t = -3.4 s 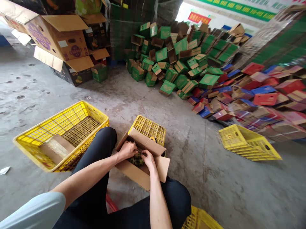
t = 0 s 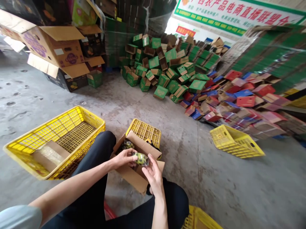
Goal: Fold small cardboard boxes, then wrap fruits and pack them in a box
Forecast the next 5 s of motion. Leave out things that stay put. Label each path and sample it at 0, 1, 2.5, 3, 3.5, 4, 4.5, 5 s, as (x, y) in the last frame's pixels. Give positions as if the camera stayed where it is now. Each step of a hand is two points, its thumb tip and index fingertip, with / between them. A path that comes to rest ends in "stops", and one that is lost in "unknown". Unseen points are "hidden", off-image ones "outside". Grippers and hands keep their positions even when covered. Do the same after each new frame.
left hand: (139, 158)/(139, 154) (136, 152)/(136, 156) (137, 154)/(139, 155) (136, 151)/(139, 155) (135, 157)/(138, 147) (136, 161)/(135, 156) (137, 159)/(134, 158) (135, 154)/(136, 152)
right hand: (144, 166)/(147, 155) (150, 158)/(148, 158) (148, 160)/(147, 153) (146, 160)/(146, 156) (146, 160)/(148, 154) (148, 159)/(148, 157) (148, 158)/(149, 158) (148, 162)/(147, 156)

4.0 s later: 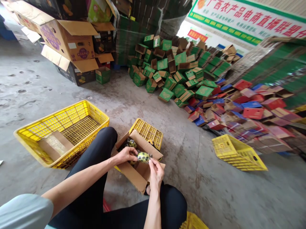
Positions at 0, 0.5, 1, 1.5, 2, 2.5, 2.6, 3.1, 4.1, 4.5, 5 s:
plastic-wrapped spotted yellow-green fruit: (143, 157) (144, 158) (143, 157) (143, 157) (139, 162) (140, 161) (140, 161) (142, 162) (144, 160) (141, 156) (142, 158)
left hand: (138, 160)/(137, 155) (139, 158)/(137, 157) (138, 153)/(138, 152) (139, 154)/(137, 155) (139, 154)/(136, 155) (139, 151)/(136, 150) (139, 150)/(136, 149) (139, 150)/(139, 151) (140, 154)/(140, 158) (138, 150)/(140, 151) (139, 152)/(142, 153)
right hand: (150, 160)/(150, 158) (150, 159)/(151, 159) (150, 163)/(149, 157) (148, 161)/(148, 157) (147, 163)/(146, 165) (148, 160)/(145, 163) (148, 161)/(145, 163) (151, 160)/(148, 162) (153, 159)/(149, 158) (147, 160)/(148, 153) (150, 159)/(146, 158)

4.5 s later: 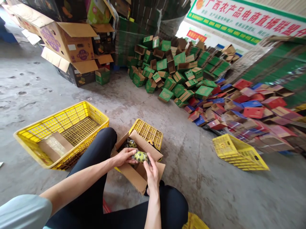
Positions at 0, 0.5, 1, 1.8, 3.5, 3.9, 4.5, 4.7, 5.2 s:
plastic-wrapped spotted yellow-green fruit: (141, 156) (141, 158) (141, 159) (142, 159) (133, 160) (143, 173) stops
plastic-wrapped spotted yellow-green fruit: hidden hidden hidden hidden hidden (137, 160) (143, 154) (142, 161) (145, 161)
left hand: (138, 150)/(139, 151) (139, 152)/(142, 154) (138, 151)/(139, 159) (139, 152)/(138, 159) (135, 154)/(136, 148) (136, 155)/(136, 148) (138, 156)/(141, 150) (138, 159)/(141, 153) (139, 161)/(138, 158)
right hand: (146, 161)/(148, 153) (149, 159)/(145, 159) (151, 160)/(148, 158) (144, 164)/(149, 153) unknown

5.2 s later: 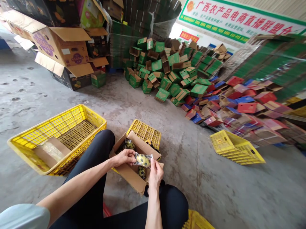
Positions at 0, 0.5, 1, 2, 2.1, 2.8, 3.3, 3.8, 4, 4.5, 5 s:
left hand: (137, 161)/(136, 158) (137, 158)/(137, 156) (137, 156)/(139, 154) (136, 152)/(132, 153) (136, 152)/(133, 153) (135, 153)/(136, 148) (136, 154)/(134, 155) (137, 151)/(134, 153) (137, 156)/(138, 150) (135, 150)/(138, 153) (136, 153)/(137, 157)
right hand: (152, 159)/(150, 158) (151, 159)/(147, 157) (146, 161)/(144, 157) (150, 159)/(149, 157) (150, 159)/(149, 157) (150, 161)/(149, 158) (149, 160)/(149, 159) (152, 159)/(151, 159) (151, 159)/(151, 158) (147, 159)/(146, 156) (147, 159)/(145, 157)

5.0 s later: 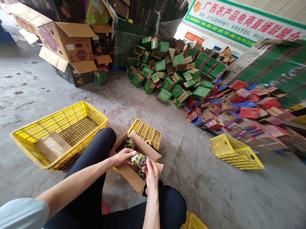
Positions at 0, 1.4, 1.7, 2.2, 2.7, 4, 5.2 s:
plastic-wrapped spotted yellow-green fruit: (139, 160) (138, 152) (138, 154) (142, 157) (140, 160) (141, 154) (139, 156)
left hand: (137, 152)/(138, 157) (134, 147)/(132, 148) (135, 148)/(132, 151) (136, 156)/(139, 150) (137, 153)/(136, 157) (135, 152)/(137, 147) (136, 150)/(136, 149)
right hand: (148, 159)/(146, 157) (143, 159)/(146, 153) (147, 158)/(145, 156) (149, 159)/(147, 159) (148, 159)/(147, 158) (147, 159)/(149, 153) (146, 159)/(152, 151)

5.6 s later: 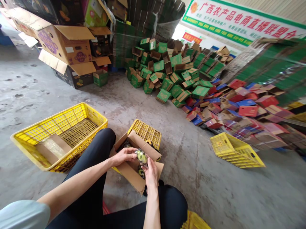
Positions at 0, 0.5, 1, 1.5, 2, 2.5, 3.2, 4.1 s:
plastic-wrapped spotted yellow-green fruit: (142, 156) (142, 154) (140, 157) (139, 155) (154, 158) (137, 166) hidden hidden
plastic-wrapped spotted yellow-green fruit: (128, 145) (128, 145) (129, 148) (129, 151) (130, 153) (130, 152) (137, 155) (137, 160)
left hand: (136, 156)/(139, 150) (136, 152)/(135, 153) (136, 152)/(138, 149) (136, 149)/(134, 153) (134, 150)/(133, 149) (127, 157)/(129, 156) (134, 147)/(132, 149) (136, 150)/(137, 154)
right hand: (149, 158)/(146, 153) (147, 158)/(145, 155) (148, 158)/(143, 164) (144, 161)/(149, 151) (158, 159)/(159, 157) (140, 168)/(134, 161) (144, 160)/(143, 154) (147, 157)/(145, 157)

